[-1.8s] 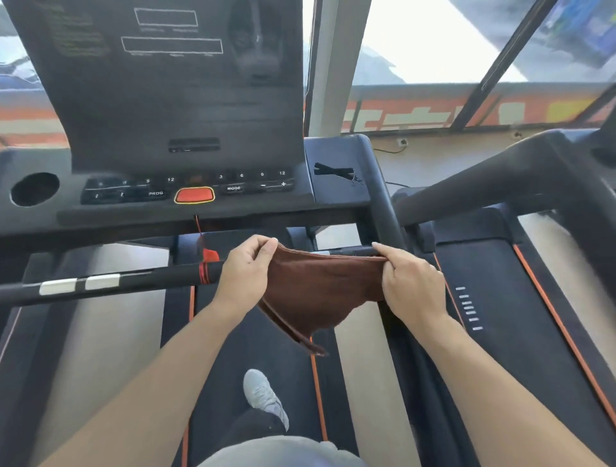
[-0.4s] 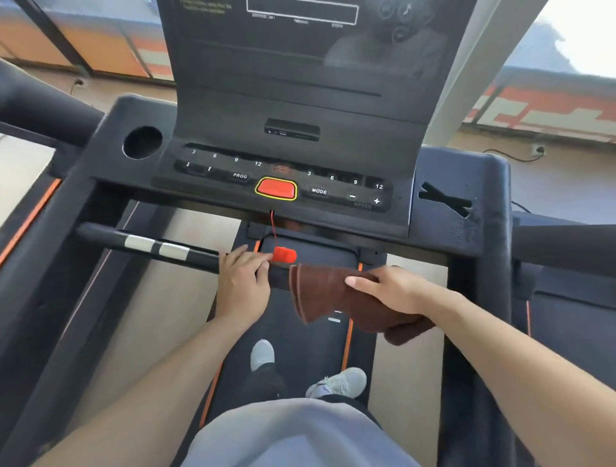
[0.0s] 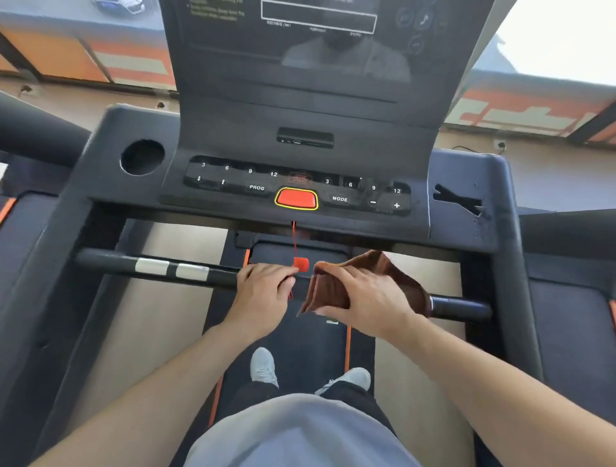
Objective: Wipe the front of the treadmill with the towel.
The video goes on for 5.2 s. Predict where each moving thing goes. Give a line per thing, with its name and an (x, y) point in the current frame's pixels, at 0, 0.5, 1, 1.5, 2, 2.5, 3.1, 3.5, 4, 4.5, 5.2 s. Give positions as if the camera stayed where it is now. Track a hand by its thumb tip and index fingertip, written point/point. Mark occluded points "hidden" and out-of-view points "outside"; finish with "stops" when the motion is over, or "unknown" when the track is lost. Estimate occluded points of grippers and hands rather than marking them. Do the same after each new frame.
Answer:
brown towel: (366, 279) (349, 290) (413, 303) (339, 293) (410, 303) (424, 306) (494, 279) (483, 243) (460, 203) (477, 230) (458, 198)
left hand: (287, 276)/(296, 269) (289, 280)/(299, 264) (290, 282)/(300, 271) (292, 281)/(297, 269) (308, 278)/(308, 273) (396, 288)/(377, 293) (459, 238)/(477, 232) (461, 214)/(472, 182) (424, 222)/(437, 198) (430, 227)/(442, 210) (432, 237)/(444, 225)
right hand: (318, 310)/(328, 270) (313, 321)/(328, 269) (455, 333)/(447, 297) (306, 314)/(316, 274) (454, 329)/(439, 282) (467, 302)/(508, 307) (569, 293)/(591, 288) (476, 229)/(503, 209) (462, 159)/(463, 143) (465, 235)/(470, 210) (472, 162)/(474, 147)

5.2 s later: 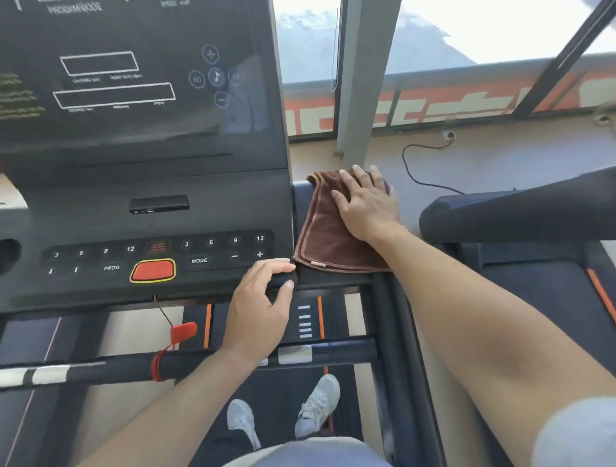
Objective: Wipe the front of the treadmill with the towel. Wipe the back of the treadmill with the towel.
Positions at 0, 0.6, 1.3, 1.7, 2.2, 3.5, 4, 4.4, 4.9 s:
brown towel: (339, 226) (376, 293) (72, 453) (19, 442) outside outside (26, 397) (70, 391) (73, 375)
left hand: (287, 285)/(294, 271) (259, 340)/(271, 333) (63, 434)/(97, 399) outside/(7, 418) outside outside outside outside (69, 455)/(66, 451)
right hand: (336, 190)/(344, 171) (386, 302)/(388, 279) outside/(41, 450) outside/(57, 449) outside/(24, 410) outside outside/(57, 386) (42, 411)/(74, 389) (108, 380)/(97, 359)

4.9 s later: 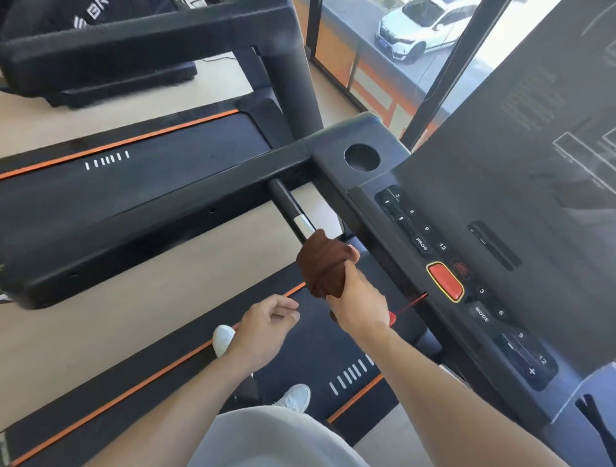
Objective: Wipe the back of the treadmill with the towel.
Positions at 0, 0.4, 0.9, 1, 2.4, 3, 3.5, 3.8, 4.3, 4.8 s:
brown towel: (324, 265) (303, 235) (271, 203) (276, 211) (325, 282) (227, 287) (81, 295) (20, 289) (42, 275) (81, 263)
left hand: (297, 314)/(299, 309) (281, 271)/(284, 267) (237, 234)/(240, 230) (237, 233)/(240, 230) (293, 309)/(295, 305) (232, 236)/(246, 263) (76, 265)/(47, 285) outside outside outside
right hand: (335, 293)/(342, 273) (322, 277)/(303, 235) (277, 197)/(296, 180) (279, 194)/(292, 187) (345, 273)/(360, 263) (255, 288)/(226, 272) (87, 325)/(129, 311) (35, 267)/(68, 244) (25, 296)/(5, 253) (49, 312)/(27, 303)

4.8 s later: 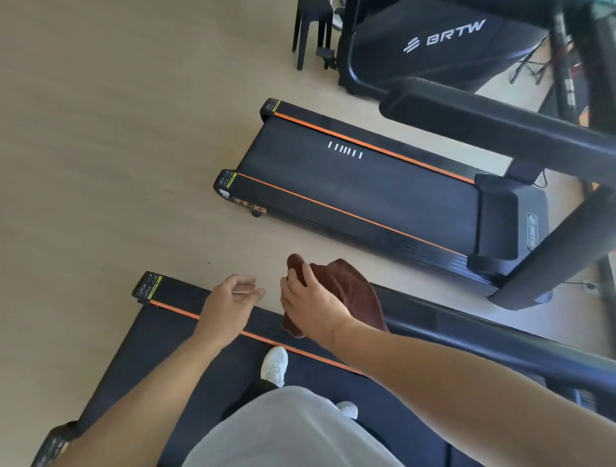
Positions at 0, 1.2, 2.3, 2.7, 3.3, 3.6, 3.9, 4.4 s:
brown towel: (342, 294) (373, 309) (529, 354) outside outside outside outside outside
left hand: (262, 288)/(258, 280) (250, 325)/(237, 313) (498, 329)/(480, 310) (566, 343)/(537, 324) (566, 334)/(546, 331) (575, 338)/(552, 334) (578, 337)/(558, 334) (579, 347)/(557, 333)
right hand: (299, 313)/(289, 289) (350, 270)/(342, 272) (570, 338)/(562, 342) outside outside outside outside (612, 365)/(591, 397)

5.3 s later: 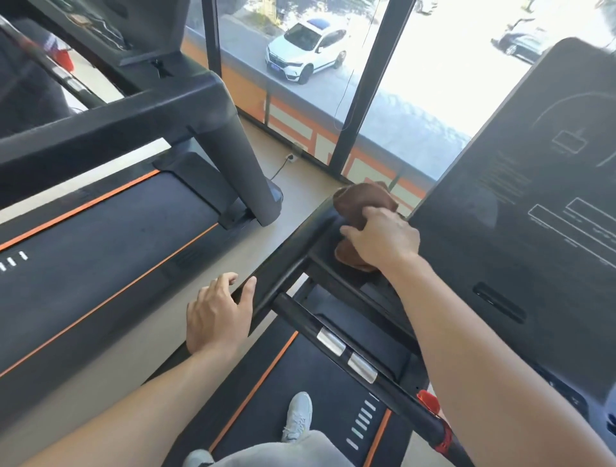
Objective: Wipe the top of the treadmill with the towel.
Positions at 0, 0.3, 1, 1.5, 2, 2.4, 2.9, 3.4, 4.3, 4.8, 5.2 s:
brown towel: (364, 217) (356, 225) (354, 230) (347, 236) (324, 207) (350, 190) (256, 287) (220, 320) outside outside outside
left hand: (250, 278)/(236, 278) (249, 279)/(235, 279) (248, 279)/(236, 283) (249, 279)/(236, 283) (245, 276)/(234, 282) (249, 274)/(233, 281) (203, 264)/(212, 275) (34, 369)/(51, 371) outside outside outside
right hand: (346, 222)/(360, 221) (340, 239)/(349, 245) (355, 256)/(354, 244) (361, 224)/(354, 204) (317, 211)/(319, 198) (352, 192)/(354, 192) (226, 316)/(215, 301) (182, 333)/(190, 325) outside outside outside

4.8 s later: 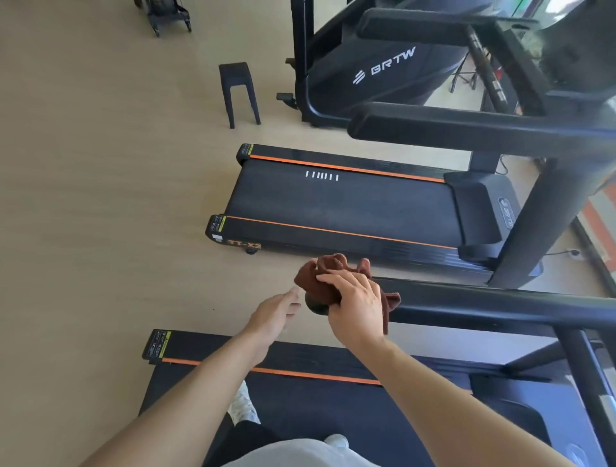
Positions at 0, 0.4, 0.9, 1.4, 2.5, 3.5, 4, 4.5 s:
brown towel: (339, 281) (231, 249) (236, 207) (270, 162) (343, 55) (377, 54) (360, 76) (378, 105)
left hand: (296, 286)/(302, 297) (225, 245)/(234, 245) (239, 221)/(242, 208) (274, 160)/(274, 151) (340, 56)/(347, 46) (371, 57)/(373, 60) (366, 77)/(372, 76) (402, 90)/(412, 95)
right hand: (334, 301)/(319, 273) (226, 287)/(220, 252) (233, 204)/(246, 195) (269, 159)/(279, 152) (342, 63)/(345, 52) (383, 46)/(383, 39) (376, 63)/(364, 68) (392, 95)/(403, 128)

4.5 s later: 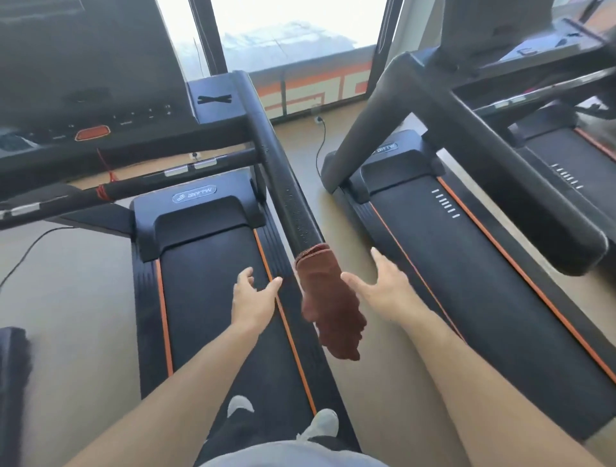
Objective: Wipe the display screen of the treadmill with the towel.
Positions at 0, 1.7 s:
brown towel: (329, 300) (331, 288)
left hand: (279, 275)/(253, 267) (246, 261)/(256, 266)
right hand: (339, 274)/(374, 247) (317, 271)/(319, 274)

